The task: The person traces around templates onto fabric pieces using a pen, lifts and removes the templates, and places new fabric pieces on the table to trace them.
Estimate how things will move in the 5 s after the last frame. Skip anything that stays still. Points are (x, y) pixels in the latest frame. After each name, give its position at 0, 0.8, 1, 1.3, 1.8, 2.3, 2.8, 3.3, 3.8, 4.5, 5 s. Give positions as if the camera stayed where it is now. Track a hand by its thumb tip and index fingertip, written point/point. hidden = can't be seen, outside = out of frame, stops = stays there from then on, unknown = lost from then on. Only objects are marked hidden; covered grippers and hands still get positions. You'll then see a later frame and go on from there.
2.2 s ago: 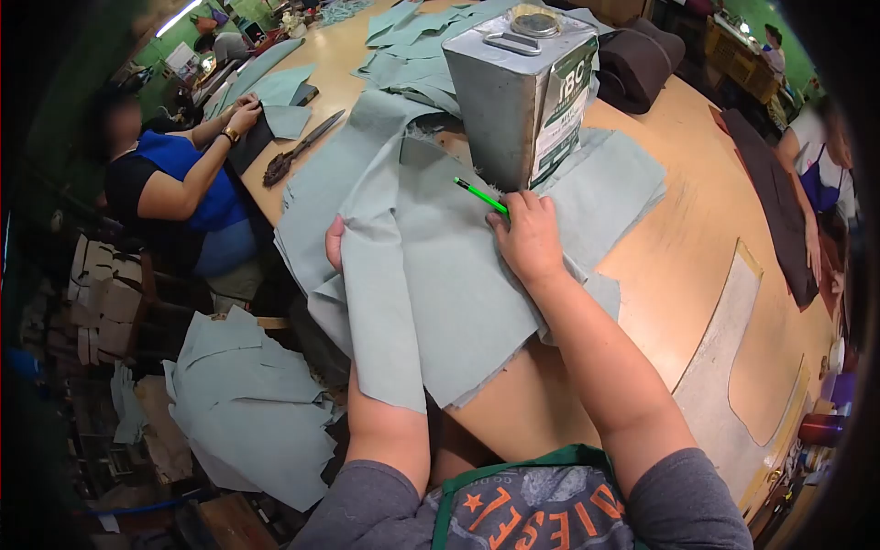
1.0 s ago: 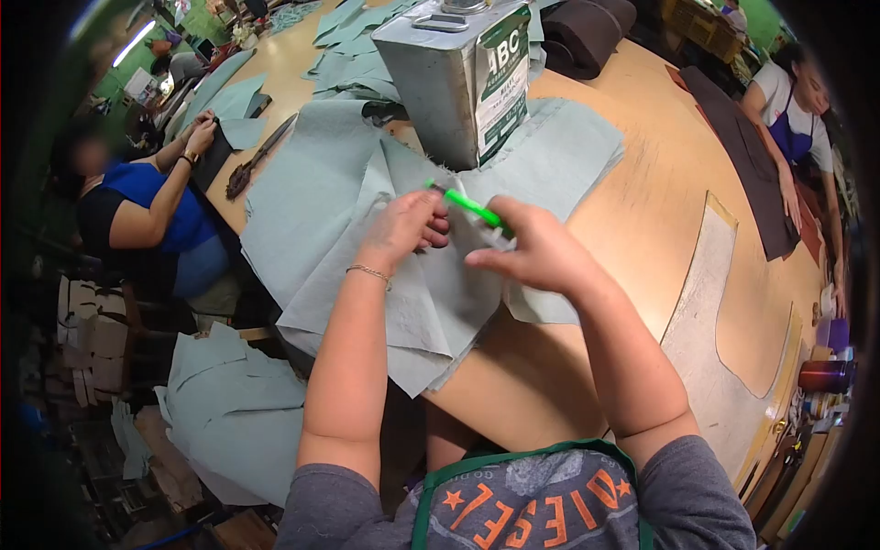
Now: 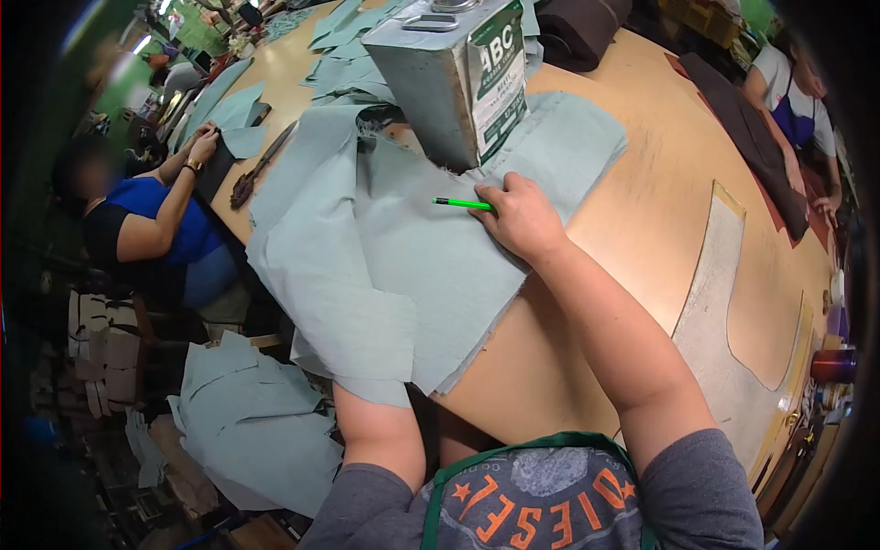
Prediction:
green pen: (465, 203) (465, 204) (464, 205) (465, 205) (466, 203) (614, 138) (473, 275) (472, 202) (465, 219) stops
light blue fabric piece: (337, 268) (263, 251) (282, 227) (299, 233) (320, 226) (320, 226) (320, 226) (320, 226) hidden hidden hidden
light blue fabric piece: (447, 275) (447, 275) (447, 275) (447, 275) (447, 275) (497, 233) (479, 201) (447, 266) (339, 275) (322, 245) (322, 245)
left hand: (311, 241)/(323, 217) (381, 160)/(376, 144) (364, 163)/(362, 145) (359, 156)/(312, 134) (428, 217)/(423, 198) (465, 248)/(443, 210) (378, 223)/(419, 206) (394, 255)/(394, 237) (229, 257)/(221, 233) (238, 250)/(231, 239) (380, 166)/(365, 124)
right hand: (480, 215)/(481, 193) (481, 215)/(479, 193) (483, 212)/(481, 189) (482, 213)/(479, 190) (485, 217)/(489, 196) (575, 156)/(593, 165) (511, 252)/(507, 240) (476, 221)/(484, 203) (473, 232)/(482, 207) stops

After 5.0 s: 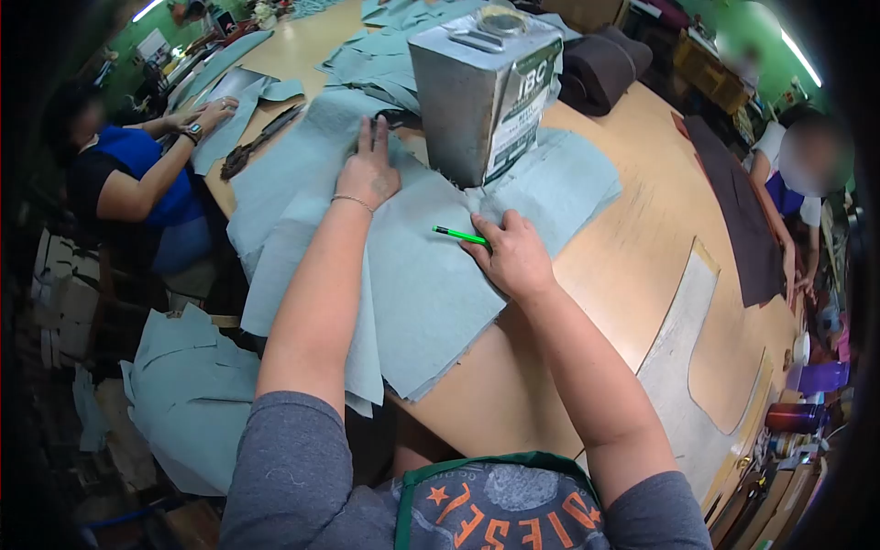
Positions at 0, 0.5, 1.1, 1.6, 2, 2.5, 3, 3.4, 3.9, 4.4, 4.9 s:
green pen: (462, 235) (567, 191) (620, 171) (597, 173) (604, 171) (489, 208) (481, 226) (479, 229) (480, 227) (571, 191) (612, 182)
light blue fabric piece: (433, 289) (433, 289) (484, 253) (492, 254) (510, 237) (439, 254) (325, 259) stops
light blue fabric piece: hidden hidden hidden hidden hidden hidden (442, 284) (442, 284) (442, 284) (442, 284) (500, 255)
left hand: (385, 166)/(380, 122) (447, 250)/(437, 214) unknown
right hand: (467, 246)/(478, 220) (552, 210)/(565, 204) (598, 187)/(607, 193) (603, 198)/(611, 184) (608, 192)/(614, 176) (496, 237)/(499, 212) (485, 243)/(497, 215) (485, 242)/(497, 213) (484, 243)/(497, 215) (554, 206)/(569, 201) (586, 199)/(600, 200)

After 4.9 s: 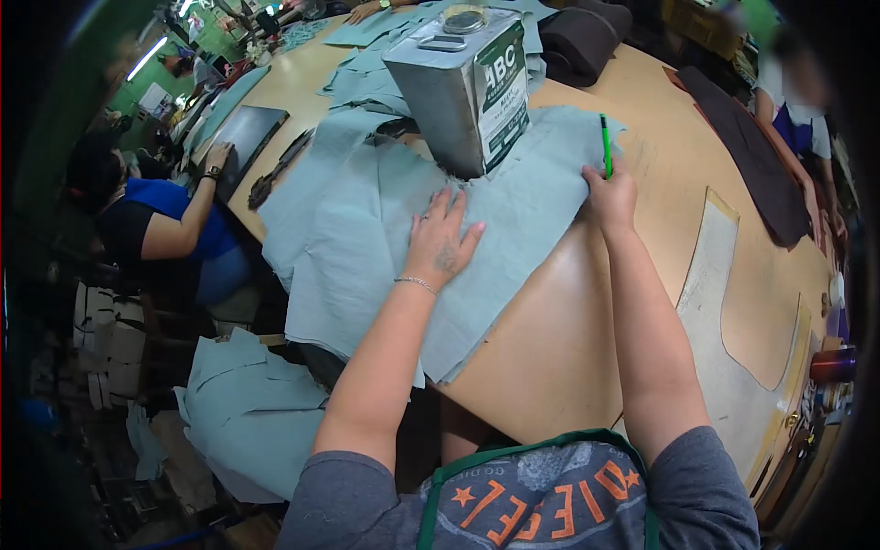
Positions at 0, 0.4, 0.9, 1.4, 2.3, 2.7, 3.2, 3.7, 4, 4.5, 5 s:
green pen: (606, 146) (514, 205) (474, 289) (460, 326) (446, 343) (456, 324) (463, 331) (637, 123) (474, 189) (453, 189) (455, 182)
light blue fabric piece: (509, 234) (513, 185) (466, 232) (482, 243) (465, 258) (466, 261) (468, 260) (415, 249) (372, 242) (353, 272) (373, 275)
light blue fabric piece: hidden hidden hidden hidden hidden hidden hidden (541, 206) (495, 251) (483, 266) (461, 258)
left hand: (476, 225)/(458, 194) (435, 185)/(469, 195) (422, 220)/(437, 214) (446, 245)/(439, 276) (447, 267)/(428, 288) (455, 277)/(438, 287) (446, 260)/(447, 257) (259, 249)/(276, 238) (242, 234)/(260, 221) (208, 271)/(216, 269) (376, 176)/(345, 166)
right hand: (584, 168)/(599, 166) (547, 205)/(549, 199) (499, 274)/(510, 264) (479, 306)/(496, 297) (478, 325)/(479, 319) (487, 312)/(493, 304) (490, 322)/(497, 309) (602, 144)/(610, 151) (482, 200)/(493, 171) (473, 205)/(476, 198) (480, 200)/(483, 188)

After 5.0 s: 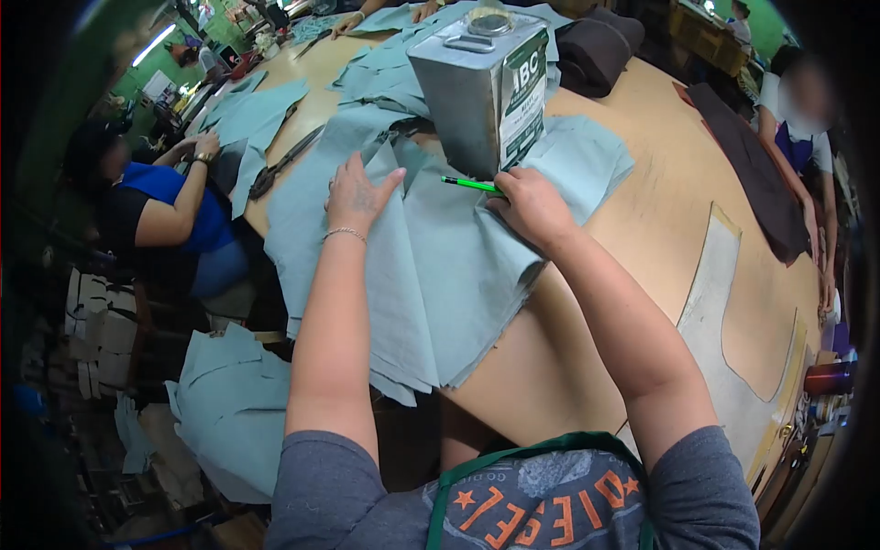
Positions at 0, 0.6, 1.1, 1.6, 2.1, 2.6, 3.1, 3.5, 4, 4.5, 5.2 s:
green pen: (472, 184) (499, 182) (547, 184) (644, 187) (620, 170) (396, 399) (543, 174) (557, 228) (609, 120) (626, 190) (580, 332)
light blue fabric piece: (385, 275) (372, 247) (391, 254) (408, 239) stops
light blue fabric piece: (474, 261) (470, 255) (482, 253) (482, 253) (517, 230) (444, 273) (420, 279) (437, 267) (477, 242) (488, 244) (485, 243)
left hand: (390, 174)/(357, 162) (322, 179)/(342, 174) (360, 167)/(364, 168) (508, 245)/(498, 224) (482, 232)/(482, 215) (417, 207)/(426, 193) (409, 213)/(423, 198) (377, 204)/(413, 192) (435, 201)/(428, 181) (478, 198)/(464, 181) (287, 303)/(292, 296)
right hand: (496, 204)/(499, 192) (513, 207)/(523, 193) (551, 198)/(567, 177) (603, 194)/(624, 182) (592, 180)/(600, 185) (430, 377)/(423, 363) (533, 188)/(561, 186) (555, 246)/(558, 234) (588, 145)/(592, 135) (591, 223)/(606, 198) (557, 336)/(552, 319)

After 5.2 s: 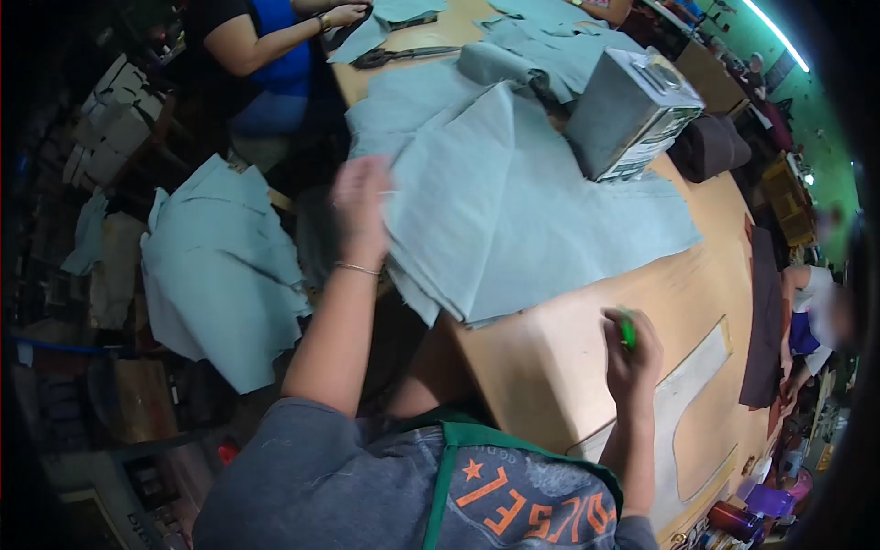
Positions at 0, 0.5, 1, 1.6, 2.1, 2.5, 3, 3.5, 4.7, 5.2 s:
green pen: (627, 330) (396, 252) (427, 261) (601, 460) (633, 449) (632, 449) (636, 449) (634, 451) (615, 288) (604, 129)
light blue fabric piece: (447, 199) (424, 173) (422, 158) hidden hidden hidden hidden hidden hidden hidden
light blue fabric piece: hidden hidden hidden (586, 250) (586, 250) (576, 255) (628, 252) (627, 272) (466, 249) (435, 251)
left hand: (381, 160)/(386, 159) (311, 177)/(361, 176) (327, 80)/(328, 80) (677, 380)/(696, 349) (606, 285)/(605, 245) (626, 266)/(625, 256) (671, 259)/(675, 229) (637, 277)/(635, 262) (611, 158)/(608, 157) (551, 305)/(549, 265)
right hand: (608, 324)/(611, 309) (415, 286)/(423, 229) (430, 288)/(452, 233) (596, 470)/(615, 455) (629, 459)/(639, 458) (628, 462)/(636, 463) (630, 462)/(641, 462) (630, 464)/(639, 462) (573, 309)/(601, 288) (550, 149)/(555, 154)

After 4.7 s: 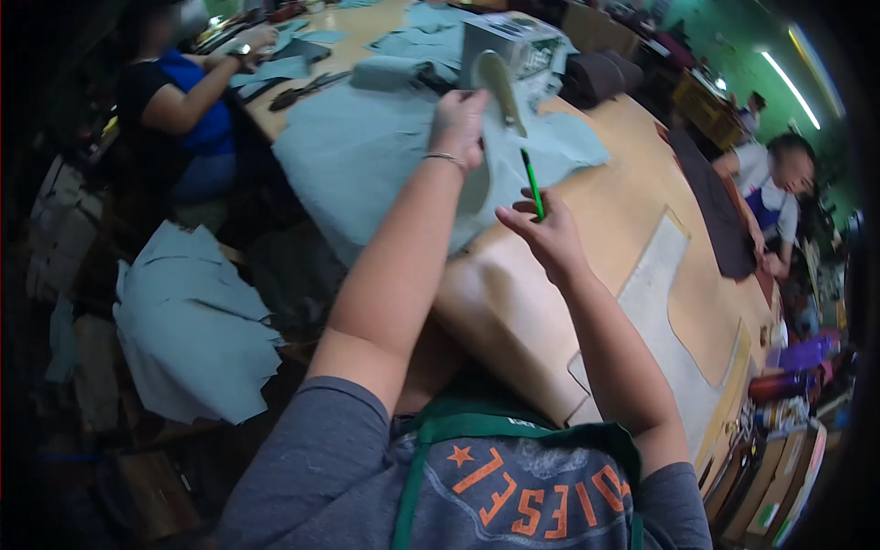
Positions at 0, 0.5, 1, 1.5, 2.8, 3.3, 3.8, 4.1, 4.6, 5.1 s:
green pen: (532, 186) (468, 66) (489, 30) hidden (791, 352) (787, 384) (704, 413) (689, 445) (652, 345) (654, 344)
light blue fabric piece: (385, 172) (361, 180) (372, 157) (622, 329) (740, 288) (769, 313) (711, 390) (686, 405) (671, 378) (633, 348)
left hand: (485, 87)/(485, 91) (480, 213)/(464, 180) (441, 152)/(416, 133) (404, 159)/(378, 142) (646, 164)/(648, 155) (633, 155)/(638, 133) (596, 297)/(596, 236) (539, 305)/(528, 261) (623, 254)/(625, 234) (645, 198)/(637, 183)
right hand: (501, 211)/(524, 196) (433, 96)/(439, 100) (445, 53)/(445, 56) (774, 350)/(768, 327) (778, 341)/(775, 342) (772, 374)/(772, 374) (682, 419)/(685, 418) (674, 456)/(685, 454) (662, 363)/(664, 349) (664, 362)/(669, 343)

